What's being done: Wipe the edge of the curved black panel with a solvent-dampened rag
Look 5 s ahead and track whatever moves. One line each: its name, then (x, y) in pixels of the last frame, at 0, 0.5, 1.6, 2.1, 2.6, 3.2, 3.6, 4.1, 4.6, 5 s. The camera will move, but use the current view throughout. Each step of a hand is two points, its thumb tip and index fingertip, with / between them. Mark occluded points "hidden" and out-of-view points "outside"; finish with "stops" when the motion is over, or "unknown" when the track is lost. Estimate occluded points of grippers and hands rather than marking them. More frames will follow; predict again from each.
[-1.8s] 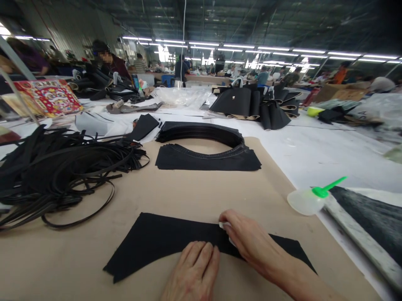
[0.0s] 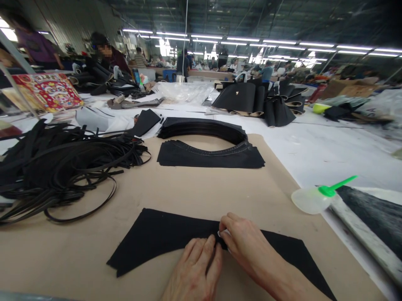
white rag: (221, 233) (232, 220) (234, 223) (248, 202) (256, 198) (166, 221) (172, 207) (165, 193) (197, 170) (197, 170)
left hand: (210, 262)/(221, 247) (211, 263)/(222, 248) (209, 264)/(223, 250) (207, 265)/(222, 248) (216, 258)/(219, 253) (171, 269)/(180, 250) (175, 265)/(182, 251) (176, 274)/(183, 252) (145, 245)/(155, 242) (152, 238)/(153, 241)
right hand: (226, 227)/(222, 235) (233, 218)/(230, 226) (238, 214)/(230, 215) (255, 205)/(242, 202) (251, 199)/(244, 196) (166, 242)/(143, 245) (175, 222)/(150, 221) (168, 218)/(147, 215) (170, 233)/(168, 230) (171, 234)/(168, 230)

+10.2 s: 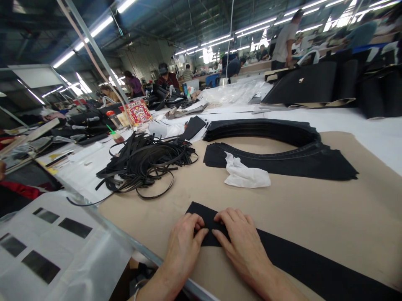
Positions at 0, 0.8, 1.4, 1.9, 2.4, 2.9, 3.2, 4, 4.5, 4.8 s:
curved black panel: (268, 248) (268, 248) (268, 248) (277, 253) (258, 226) (253, 190) (266, 160) (272, 161) (269, 163) (269, 163)
left hand: (200, 229)/(204, 231) (234, 272)/(234, 237) (254, 281)/(256, 244) (203, 243)/(228, 237) (210, 201)/(226, 203) (217, 166)/(224, 168) (232, 149)/(231, 148) (262, 162)/(266, 157) (260, 166)/(266, 159) (259, 164)/(265, 157)
right hand: (217, 230)/(215, 226) (265, 257)/(249, 223) (302, 294)/(298, 248) outside/(360, 292) unknown

